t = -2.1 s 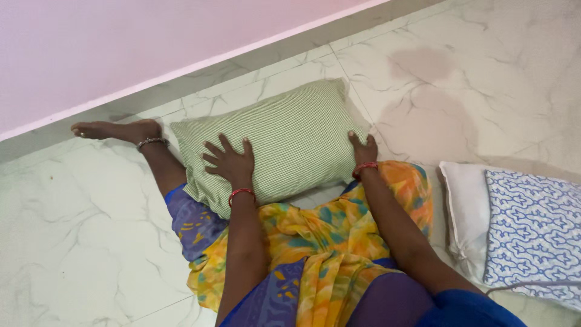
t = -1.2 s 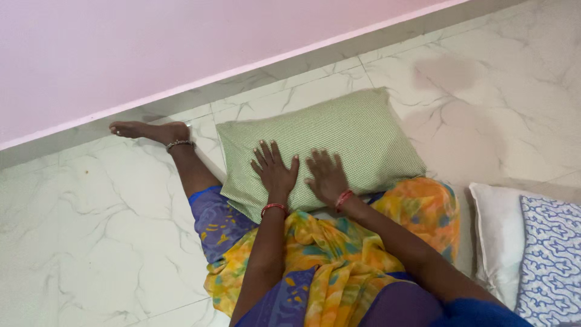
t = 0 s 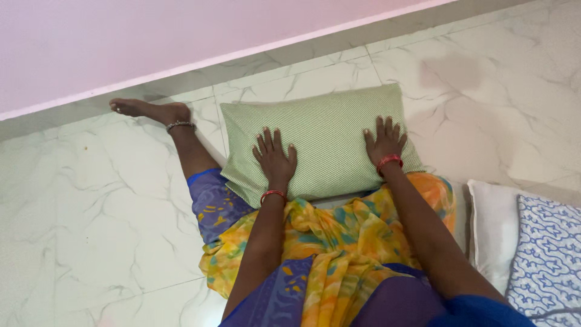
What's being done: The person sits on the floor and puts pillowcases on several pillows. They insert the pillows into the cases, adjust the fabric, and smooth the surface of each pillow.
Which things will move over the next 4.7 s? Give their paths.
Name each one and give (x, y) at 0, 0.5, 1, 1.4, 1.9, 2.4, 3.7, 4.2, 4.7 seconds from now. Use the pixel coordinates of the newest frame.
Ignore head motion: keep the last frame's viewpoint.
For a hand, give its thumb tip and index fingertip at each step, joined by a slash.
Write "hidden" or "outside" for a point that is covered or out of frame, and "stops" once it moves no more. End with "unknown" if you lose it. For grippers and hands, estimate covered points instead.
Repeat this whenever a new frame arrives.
green checked pillow: (320, 145) (319, 142) (320, 143) (317, 141) (319, 138) (315, 138) (304, 133) stops
left hand: (291, 145)/(276, 129) (360, 168)/(358, 142) (283, 129)/(267, 115) (253, 149)/(237, 146) (243, 152)/(241, 165) (243, 151)/(244, 166) (294, 127)/(276, 111) (284, 130)/(266, 115) (285, 131)/(269, 116)
right hand: (365, 131)/(381, 117) (369, 134)/(383, 119) (366, 134)/(380, 120) (366, 132)/(379, 117) (299, 196)/(296, 170) (385, 127)/(407, 133) (383, 135)/(393, 137) (298, 151)/(293, 135) (339, 107)/(354, 90)

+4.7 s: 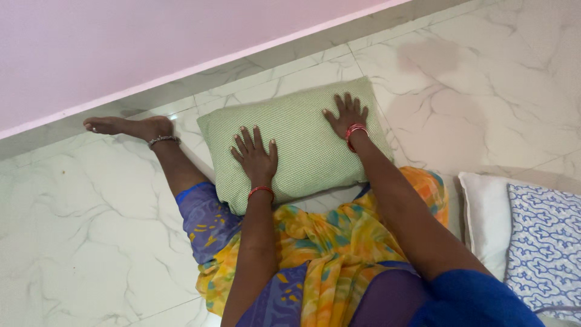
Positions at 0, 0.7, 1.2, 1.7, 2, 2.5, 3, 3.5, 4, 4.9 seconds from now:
green checked pillow: (295, 142) (293, 143) (293, 141) (284, 142) (286, 142) (303, 139) (310, 135) (312, 137) (319, 143) (385, 105)
left hand: (272, 141)/(254, 127) (270, 144)/(251, 131) (269, 146)/(251, 132) (254, 160)/(235, 149) (244, 158)/(215, 164) (252, 164)/(241, 166) (264, 171)/(253, 164) (265, 175)/(257, 168) (269, 181)/(264, 176) (261, 172)/(267, 172)
right hand: (322, 113)/(336, 95) (349, 137)/(361, 123) (293, 173)/(298, 148) (349, 131)/(367, 124) (361, 129)/(374, 132) (366, 133)/(377, 125) (292, 203)/(283, 182) (335, 130)/(352, 112) (297, 144)/(310, 118) (354, 151)/(344, 133)

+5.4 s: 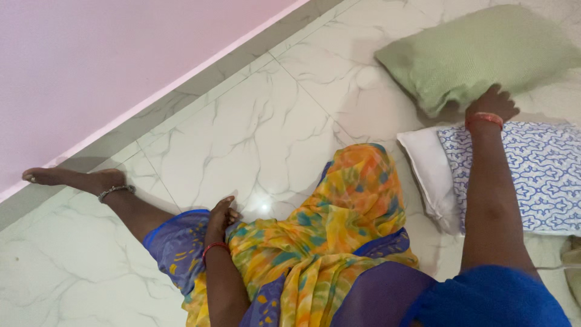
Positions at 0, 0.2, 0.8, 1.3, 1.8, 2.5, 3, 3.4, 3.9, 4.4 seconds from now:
green checked pillow: (481, 56) (429, 64) (429, 64) (429, 64) (429, 64) (429, 64) (429, 64) (429, 64) (429, 64) hidden
white pillow: (504, 178) (501, 177) (477, 163) (340, 109) (251, 118) (253, 119) (252, 121) (251, 122) (258, 127) (258, 127)
blue and white patterned pillowcase: (520, 178) (520, 178) (500, 162) (376, 90) (249, 118) (257, 116) (257, 116) (254, 117) (257, 123) (254, 135)
left hand: (229, 197)/(234, 196) (231, 198)/(236, 197) (230, 200)/(236, 199) (229, 201)/(236, 198) (206, 197)/(228, 197) (205, 199)/(201, 193) (206, 200)/(201, 192) (206, 201)/(200, 192) (208, 201)/(207, 192) (208, 200)/(208, 192)
right hand: (468, 104)/(486, 95) (416, 151)/(444, 131) (434, 119)/(445, 100) (315, 83)/(315, 54) (266, 141)/(269, 118) (329, 128)/(326, 126) (334, 118)/(355, 114) (330, 130)/(332, 115) (324, 123)/(328, 112) (312, 158)/(314, 154)

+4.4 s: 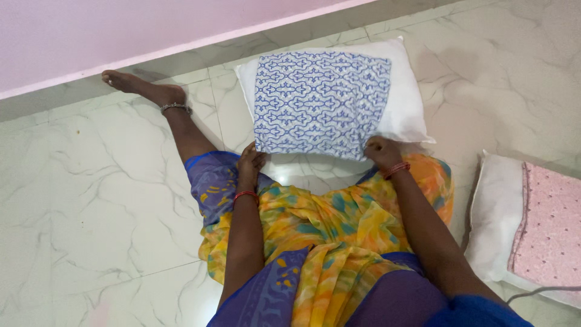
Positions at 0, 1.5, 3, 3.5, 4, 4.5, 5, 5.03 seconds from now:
white pillow: (333, 97) (333, 97) (333, 105) (370, 110) (419, 109) stops
blue and white patterned pillowcase: (320, 104) (318, 114) (318, 119) (358, 129) (371, 120) (298, 162) (253, 98) (248, 95)
left hand: (254, 149)/(256, 143) (263, 148)/(281, 163) (258, 148)/(265, 142) (286, 156)/(288, 160) (253, 142)/(265, 139) (131, 163)/(153, 156) (71, 160)/(82, 134) (78, 157)/(90, 134)
right hand: (368, 147)/(372, 144) (317, 178)/(314, 174) (386, 112)/(394, 113) (447, 122)/(452, 135) (482, 132)/(486, 133) (460, 90)/(450, 84) (371, 108)/(371, 94) (359, 116)/(360, 109)

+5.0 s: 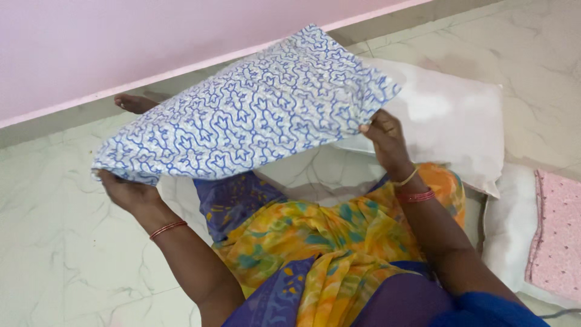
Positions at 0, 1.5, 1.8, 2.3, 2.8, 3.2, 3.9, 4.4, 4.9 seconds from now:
white pillow: (419, 123) (378, 131) (349, 148) (360, 146) (359, 143) (379, 134) (392, 128) stops
blue and white patterned pillowcase: (254, 111) (233, 143) (231, 140) (231, 140) (231, 140) (236, 139) (242, 143) stops
left hand: (96, 171)/(107, 150) (290, 161)/(294, 159) (274, 168)/(269, 157) (288, 184)/(289, 169) (284, 181)/(289, 166) (298, 179)/(297, 165) (320, 196)/(319, 178) (299, 163)/(290, 160) (289, 157)/(285, 161)
right hand: (360, 128)/(360, 122) (363, 174)/(358, 157) (328, 212)/(317, 196) (309, 200)/(292, 154) (309, 194)/(302, 160) (329, 147)/(330, 116) (340, 138)/(343, 107) (335, 145)/(335, 111) (335, 145)/(336, 110)

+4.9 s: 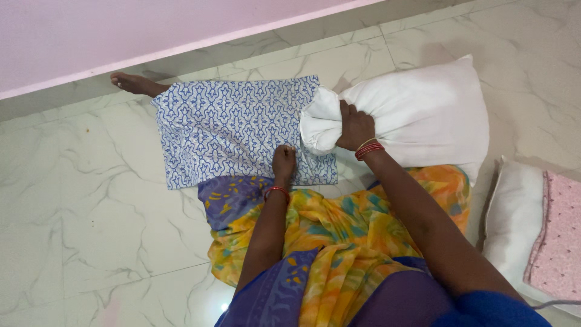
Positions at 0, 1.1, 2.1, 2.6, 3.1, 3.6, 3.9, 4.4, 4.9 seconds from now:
white pillow: (405, 118) (369, 121) (371, 121) (365, 129) (360, 137) (358, 146) (360, 150) (368, 141) (357, 120)
blue and white patterned pillowcase: (243, 131) (236, 134) (260, 143) (249, 143) (244, 145) (240, 147) (233, 145) (276, 139) (279, 123)
left hand: (293, 147)/(289, 151) (284, 147)/(282, 145) (337, 157)/(336, 150) (310, 152)/(302, 148) (311, 158)/(303, 160) (289, 146)/(287, 139) (283, 110)/(282, 103) (359, 134)/(359, 129) (337, 137)/(334, 120)
right hand: (341, 137)/(344, 100) (326, 137)/(325, 100) (310, 154)/(307, 131) (313, 145)/(304, 113) (328, 113)/(352, 100) (333, 153)/(355, 136) (338, 170)/(357, 144) (348, 159)/(354, 158) (340, 132)/(352, 107)

